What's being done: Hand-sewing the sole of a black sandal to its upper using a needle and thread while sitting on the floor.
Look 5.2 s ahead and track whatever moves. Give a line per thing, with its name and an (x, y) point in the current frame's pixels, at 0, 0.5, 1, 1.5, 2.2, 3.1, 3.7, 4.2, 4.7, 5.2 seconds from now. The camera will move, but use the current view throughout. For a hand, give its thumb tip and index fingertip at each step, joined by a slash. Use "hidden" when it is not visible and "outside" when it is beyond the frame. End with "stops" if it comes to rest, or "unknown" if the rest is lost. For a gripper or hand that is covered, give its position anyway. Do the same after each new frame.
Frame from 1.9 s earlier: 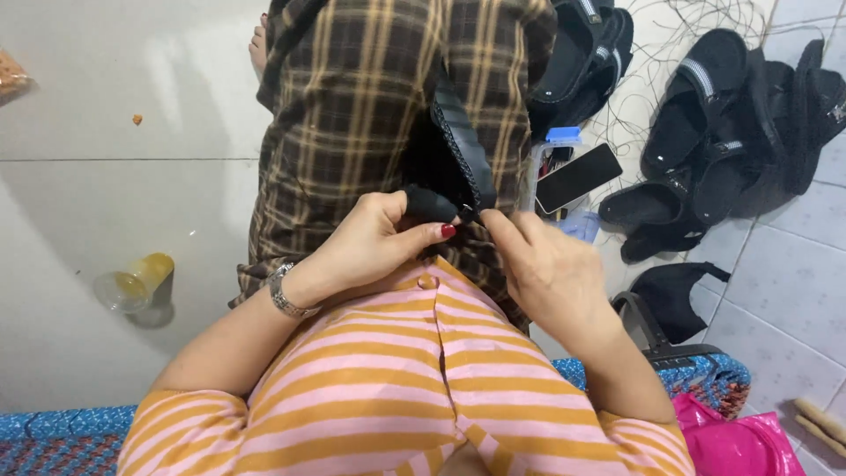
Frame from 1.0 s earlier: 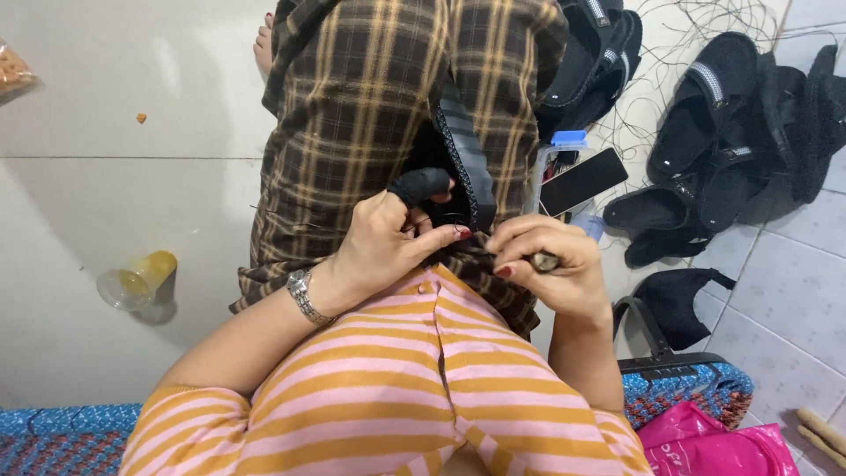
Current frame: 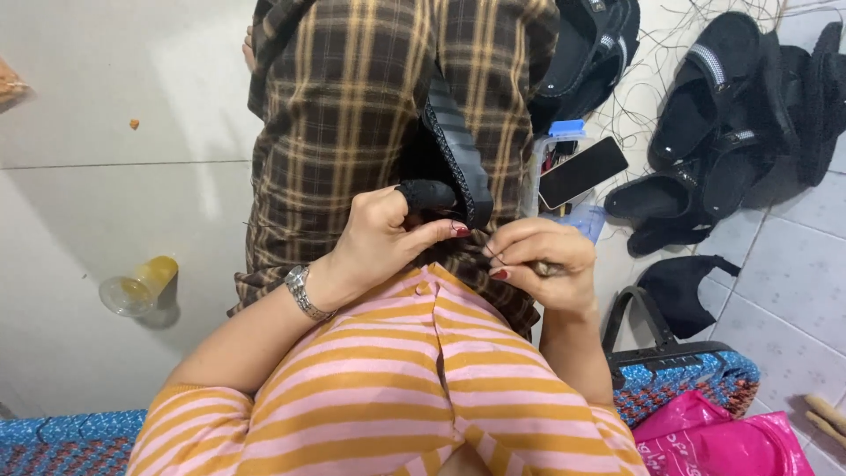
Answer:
black sandal: (453, 151) (454, 152) (448, 154) (446, 126) (457, 115) (457, 115) (465, 105) (465, 93) (468, 95) (467, 112)
wooden-handled sewing awl: (531, 264) (563, 258) (514, 216) (456, 167) (497, 227) (532, 223) (532, 225) (523, 214) (503, 204) (490, 210)
black sewing thread: (480, 238) (490, 245) (468, 211) (445, 176) (450, 205) (330, 170) (471, 206) (466, 204) (461, 201) (457, 199)
left hand: (453, 229)/(447, 204) (442, 216)/(440, 216) (304, 160)/(287, 193) (451, 232)/(436, 224) (438, 197)/(425, 224) (165, 98)/(122, 105) (471, 192)/(459, 163) (458, 199)/(450, 172) (463, 201)/(450, 158) (444, 211)/(443, 189)
right hand: (488, 269)/(498, 264) (537, 261)/(524, 260) (689, 242)/(686, 258) (445, 171)/(460, 108) (468, 213)/(466, 229) (525, 240)/(501, 204) (528, 247)/(501, 191) (525, 238)/(496, 203) (505, 223)/(489, 190) (497, 220)/(493, 204)

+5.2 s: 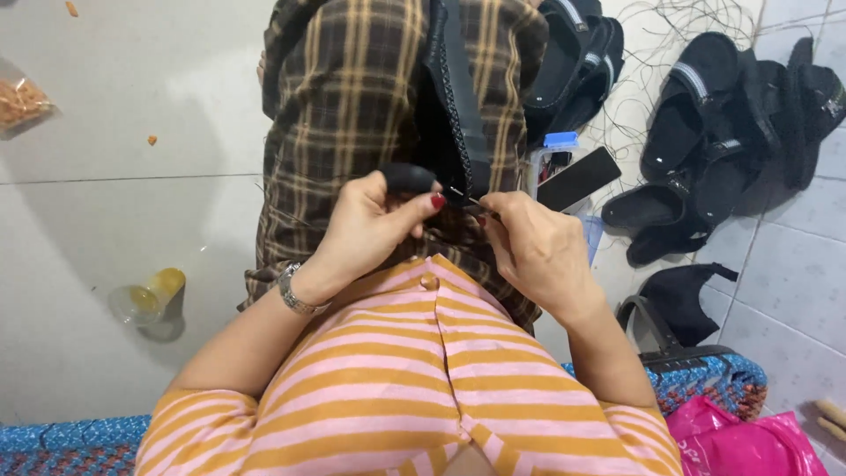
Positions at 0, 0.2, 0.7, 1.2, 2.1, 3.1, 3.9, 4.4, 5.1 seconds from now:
wooden-handled sewing awl: (480, 205) (493, 218) (522, 246) (556, 232) (795, 247) hidden (520, 220) (509, 211) (476, 211)
black sewing thread: (448, 196) (468, 216) (469, 220) (496, 222) (359, 167) hidden hidden hidden (446, 218)
left hand: (437, 207)/(435, 187) (453, 232)/(459, 207) (457, 213)/(455, 167) (466, 203)/(461, 185) (222, 143)/(214, 149) (422, 225)/(401, 220) (452, 199)/(444, 152) (451, 193)/(430, 182) (426, 224)/(432, 240)
right hand: (488, 215)/(483, 199) (542, 266)/(503, 221) (486, 244)/(495, 232) (519, 227)/(522, 225) (731, 196)/(784, 163) (479, 319)/(439, 319) (528, 241)/(489, 187) (513, 230)/(478, 196) (489, 226)/(483, 209)

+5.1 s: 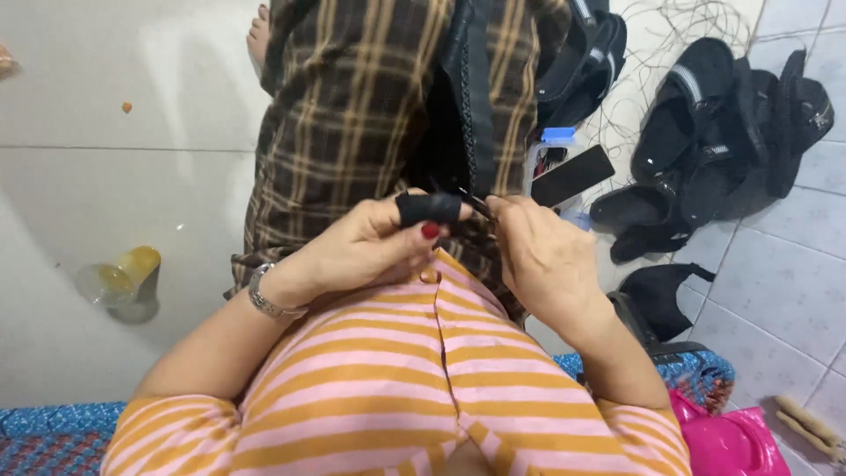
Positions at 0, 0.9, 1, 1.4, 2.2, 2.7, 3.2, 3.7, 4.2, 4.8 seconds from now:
wooden-handled sewing awl: (484, 205) (476, 208) (474, 205) (477, 207) (471, 211) (473, 209) (472, 207) (467, 210) (467, 200) (540, 261)
black sewing thread: (456, 212) (462, 216) (444, 212) (455, 208) (453, 213) (366, 185) (456, 214) (450, 215) (447, 211) (483, 232)
left hand: (434, 216)/(439, 234) (444, 252)/(448, 235) (394, 246)/(401, 232) (444, 218)/(414, 222) (430, 228)/(439, 214) (246, 156)/(244, 155) (430, 243)/(445, 233) (442, 230)/(440, 216) (433, 214)/(432, 191) (453, 218)/(463, 180)
right hand: (497, 221)/(491, 203) (500, 220)/(482, 205) (500, 223)/(482, 205) (498, 224)/(484, 202) (493, 225)/(480, 206) (502, 227)/(486, 201) (495, 220)/(478, 201) (490, 219)/(476, 203) (493, 214)/(475, 195) (519, 264)/(517, 239)

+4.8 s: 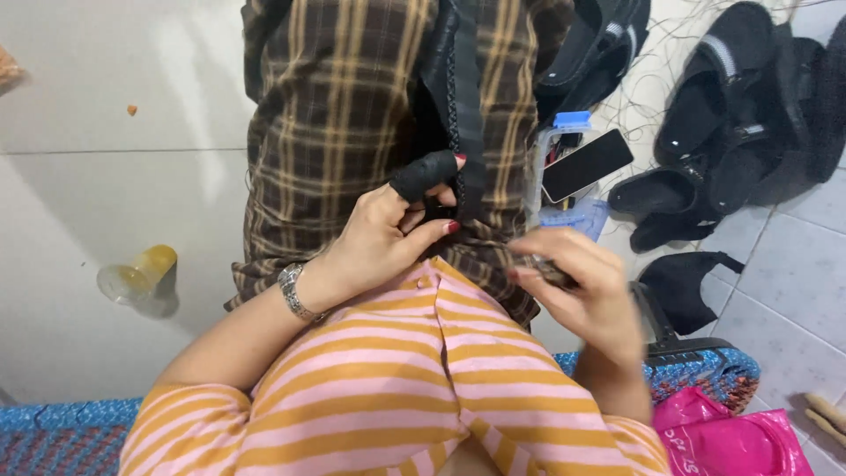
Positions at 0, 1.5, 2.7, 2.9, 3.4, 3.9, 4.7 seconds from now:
black sandal: (453, 103) (449, 112) (449, 112) (449, 112) (465, 118) (467, 112) (456, 118)
wooden-handled sewing awl: (542, 268) hidden (516, 219) (513, 223) (524, 222) (525, 217) (474, 218)
black sewing thread: (481, 241) hidden (303, 186) (418, 209) (457, 222) (452, 222) (444, 222)
left hand: (450, 227)/(458, 189) (360, 212)/(386, 164) (125, 119)/(88, 110) (401, 211)/(362, 99) (458, 221)/(454, 161) (468, 209)/(458, 155) (429, 258)/(424, 249)
right hand: (520, 272)/(517, 246) (617, 217)/(623, 165) (518, 243)/(484, 204) (512, 240)/(475, 204) (522, 240)/(481, 207) (529, 239)/(489, 196) (490, 234)/(488, 221)

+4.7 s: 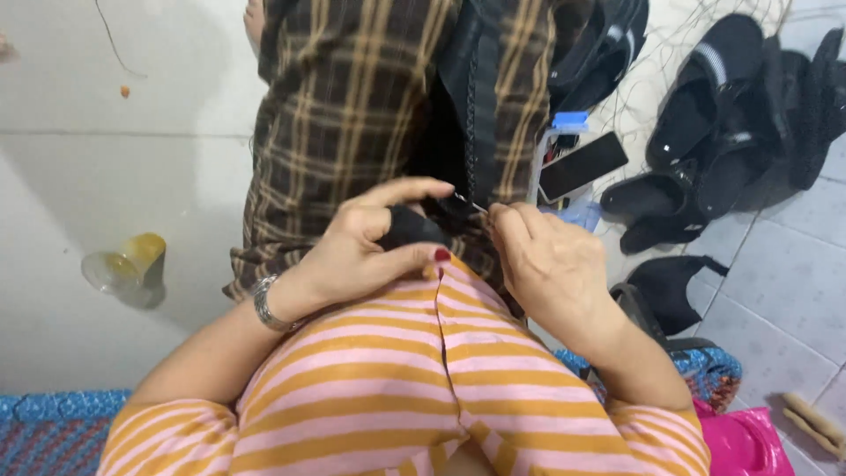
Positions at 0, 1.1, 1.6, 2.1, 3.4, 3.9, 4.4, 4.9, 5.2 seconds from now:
black sandal: (468, 106) (468, 106) (468, 102) (469, 106) (425, 107) (426, 108) (420, 112) (415, 110) (410, 110)
wooden-handled sewing awl: (481, 209) (474, 206) (530, 251) (623, 231) (452, 218) (413, 216) (409, 211) (396, 206) (385, 201)
black sewing thread: (452, 212) (454, 211) (462, 221) (532, 227) hidden hidden hidden hidden hidden
left hand: (436, 249)/(429, 239) (434, 223)/(442, 202) (445, 219)/(452, 186) (478, 233)/(440, 197) (412, 237)/(376, 233) (409, 237)/(374, 231) (400, 239)/(368, 231) (396, 233)/(362, 229) (392, 228)/(359, 225)
right hand: (497, 226)/(495, 213) (496, 216)/(488, 203) (498, 257)/(494, 241) (594, 229)/(596, 230) (448, 233)/(411, 209) (428, 232)/(413, 209) (421, 228)/(406, 208) (405, 220)/(391, 200) (395, 218)/(384, 195)

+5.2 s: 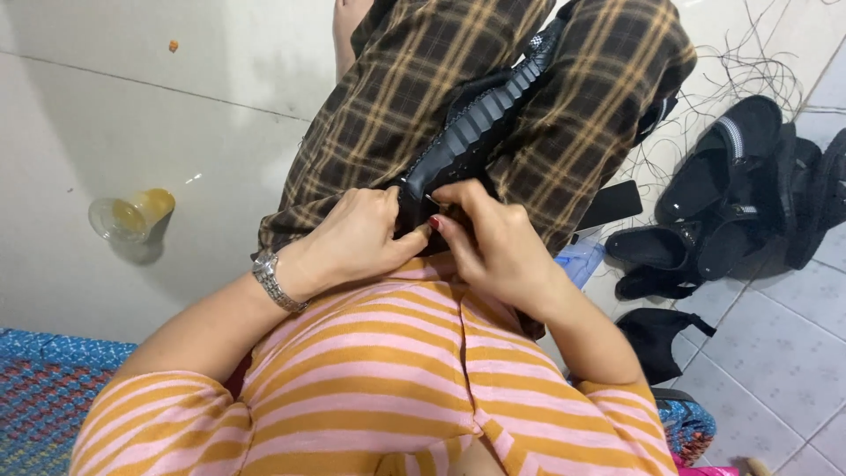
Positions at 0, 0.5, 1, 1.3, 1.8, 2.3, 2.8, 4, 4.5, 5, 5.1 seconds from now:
black sandal: (476, 122) (496, 115) (496, 115) (484, 123) (471, 112) (477, 114) (479, 121) (496, 123) (484, 122) stops
wooden-handled sewing awl: (436, 204) (461, 217) (454, 226) (452, 234) (484, 245) (517, 257) (527, 243) hidden (509, 229) (492, 220) (489, 218)
black sewing thread: hidden (413, 212) (429, 223) (436, 225) (447, 228) (458, 231) (463, 234) hidden hidden hidden hidden
left hand: (432, 232)/(397, 223) (383, 225)/(362, 218) (415, 234)/(414, 213) (438, 237)/(416, 207) (423, 215)/(414, 195) (426, 210)/(422, 196) (438, 215)/(430, 171) (167, 170)/(127, 139) (456, 240)/(424, 210) (455, 231)/(418, 218) (455, 232)/(419, 217)
right hand: (442, 221)/(436, 197) (466, 234)/(465, 212) (456, 227)/(454, 210) (464, 238)/(451, 220) (506, 264)/(482, 251) (490, 257)/(487, 239) (501, 246)/(493, 239) (524, 263)/(514, 222) (501, 240)/(473, 213) (483, 235)/(459, 209) (477, 232)/(458, 208)

